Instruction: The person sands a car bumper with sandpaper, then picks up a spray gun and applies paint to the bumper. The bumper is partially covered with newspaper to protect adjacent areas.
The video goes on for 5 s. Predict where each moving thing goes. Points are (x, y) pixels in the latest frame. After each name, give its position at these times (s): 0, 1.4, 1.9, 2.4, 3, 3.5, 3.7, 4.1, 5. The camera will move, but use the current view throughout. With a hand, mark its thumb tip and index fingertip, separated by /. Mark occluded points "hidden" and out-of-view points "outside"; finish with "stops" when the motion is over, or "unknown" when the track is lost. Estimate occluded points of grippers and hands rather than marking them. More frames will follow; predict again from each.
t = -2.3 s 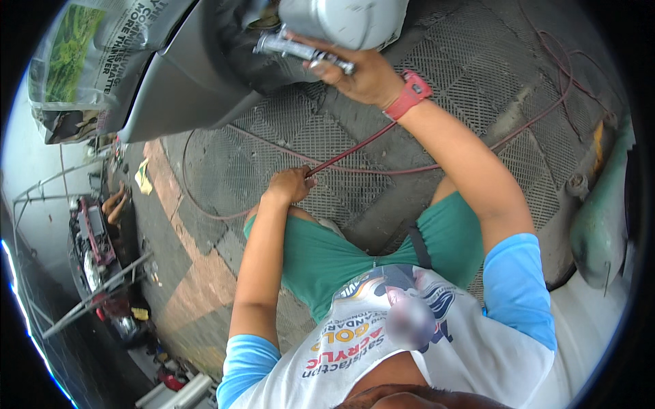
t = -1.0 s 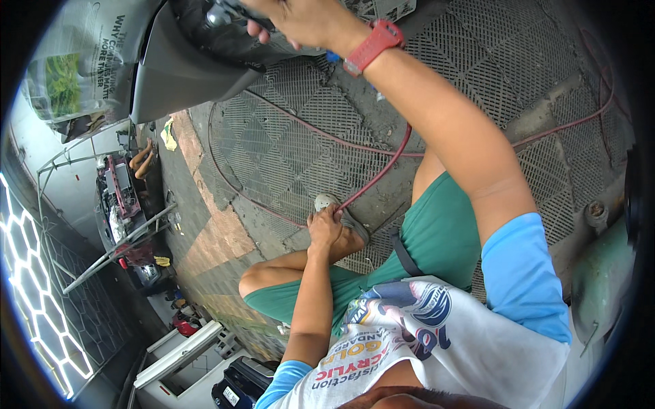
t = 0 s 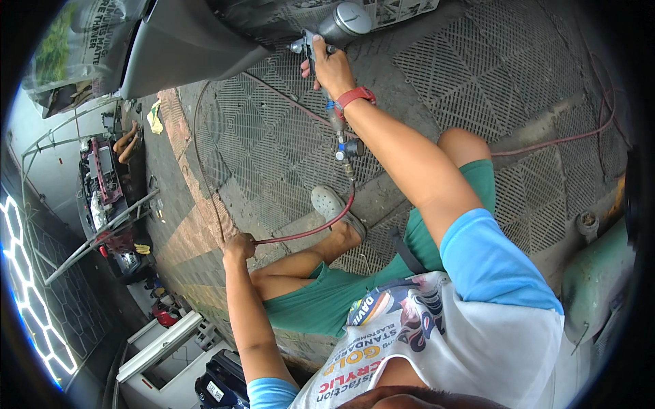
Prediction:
metal spray gun with paint cup: (319, 45) (282, 20) (278, 92) outside (213, 96) (133, 82) (168, 91) hidden (329, 71)
red air hose: (271, 240) (355, 168) (363, 166) (366, 168) (368, 176) (347, 174) (347, 178) (349, 172) (258, 193)
left hand: (251, 243)/(253, 240) (339, 174)/(340, 167) (349, 170)/(350, 162) (346, 172)/(348, 164) (349, 177)/(349, 170) (322, 178)/(326, 168) (324, 179)/(325, 168) (323, 178)/(328, 170) (301, 187)/(291, 183)
right hand: (315, 36)/(307, 58) (264, 69)/(265, 17) (274, 113)/(269, 80) (185, 49)/(244, 17) (205, 127)/(225, 85) (121, 119)/(170, 62) (89, 81)/(142, 75) unknown

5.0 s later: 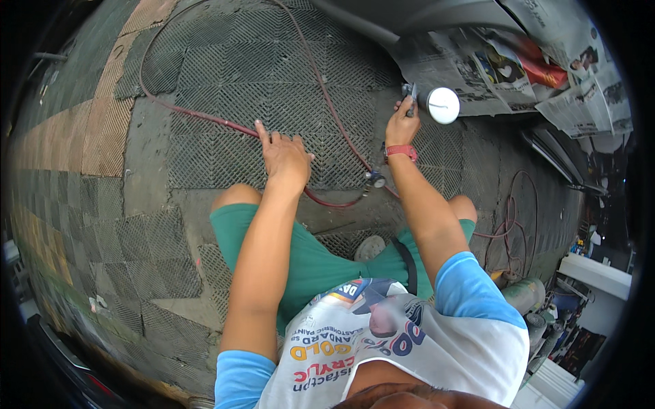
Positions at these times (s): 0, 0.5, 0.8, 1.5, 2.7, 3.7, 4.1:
metal spray gun with paint cup: (418, 98) (321, 43) (362, 58) (316, 26) outside outside outside
red air hose: (241, 128) (201, 158) (200, 127) (162, 130) (41, 192) (58, 66) (67, 99)
left hand: (308, 155)/(291, 144) (287, 150)/(269, 150) (296, 119)/(278, 125) (234, 108)/(222, 128) (33, 194)/(33, 191) (50, 59)/(39, 76) (58, 88)/(51, 103)
right hand: (406, 96)/(410, 93) (311, 47)/(317, 42) (346, 61)/(351, 58) (309, 33)/(321, 20) unknown

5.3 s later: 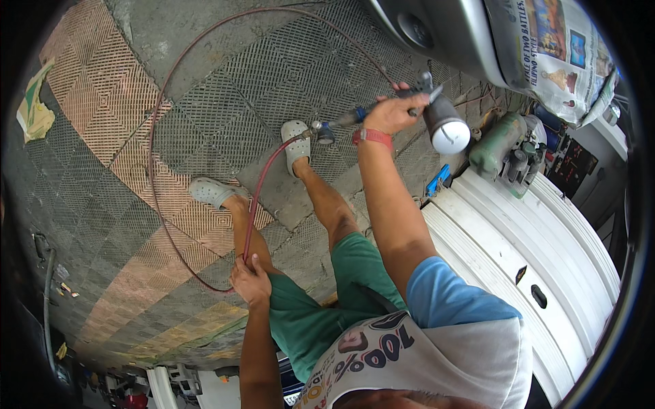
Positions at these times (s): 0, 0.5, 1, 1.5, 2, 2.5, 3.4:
metal spray gun with paint cup: (425, 99) (445, 100) (468, 120) (290, 55) (207, 141) stops
red air hose: (248, 240) (250, 237) (252, 239) (169, 273) stops
left hand: (254, 255)/(241, 257) (253, 255)/(241, 256) (255, 255)/(245, 257) (254, 253)/(226, 246) (250, 263)/(229, 252) (245, 269)/(231, 260) (298, 304)/(290, 291)
right hand: (428, 94)/(412, 84) (451, 105)/(429, 83) (480, 129)/(459, 101) (273, 49)/(271, 44) (197, 144)/(208, 137) (202, 138)/(213, 137) (403, 156)/(410, 140)

